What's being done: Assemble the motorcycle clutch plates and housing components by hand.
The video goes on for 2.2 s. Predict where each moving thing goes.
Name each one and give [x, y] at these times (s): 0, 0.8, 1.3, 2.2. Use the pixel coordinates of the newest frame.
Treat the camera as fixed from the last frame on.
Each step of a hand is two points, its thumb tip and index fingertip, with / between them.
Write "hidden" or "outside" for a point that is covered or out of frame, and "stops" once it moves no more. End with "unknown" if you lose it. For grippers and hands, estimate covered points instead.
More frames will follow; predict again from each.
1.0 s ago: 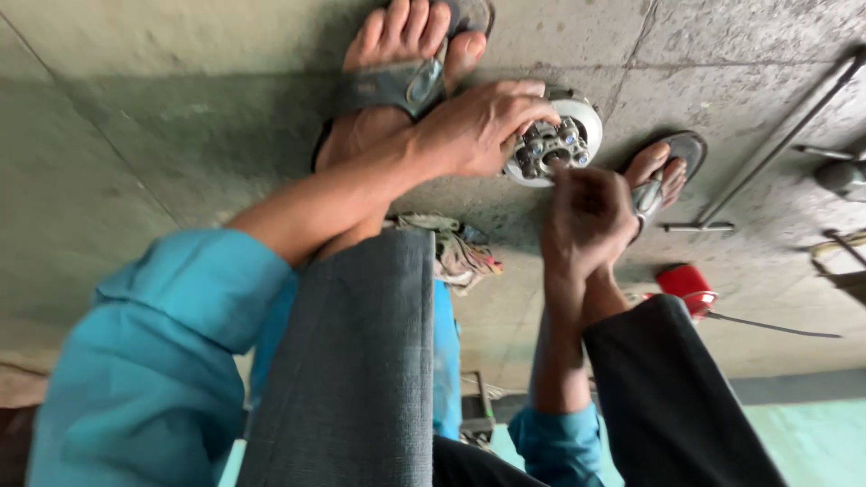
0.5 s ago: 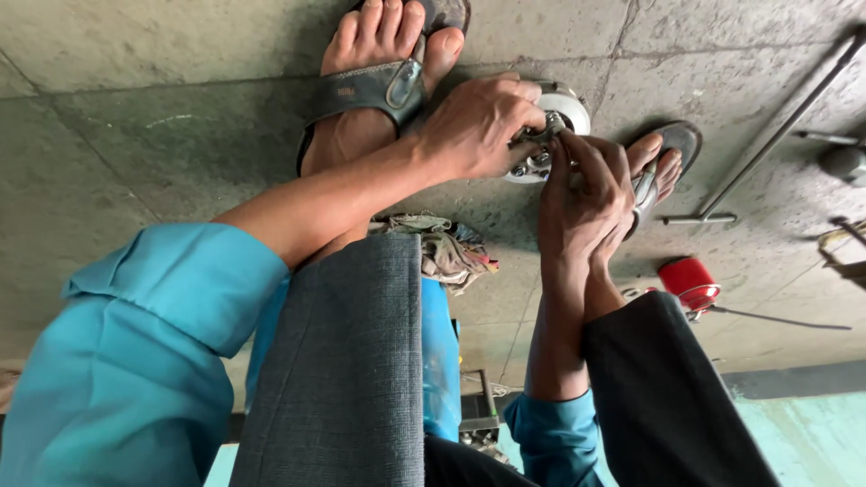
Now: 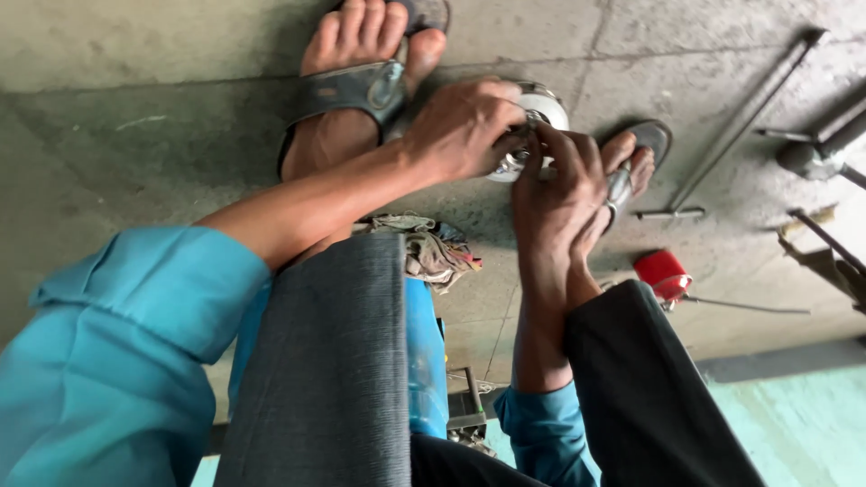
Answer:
left hand: [501, 123]/[502, 129] [521, 140]/[507, 129] [523, 145]/[514, 128] [503, 177]/[515, 76]
right hand: [537, 139]/[545, 123] [538, 130]/[547, 145] [537, 134]/[544, 129] [459, 299]/[490, 261]

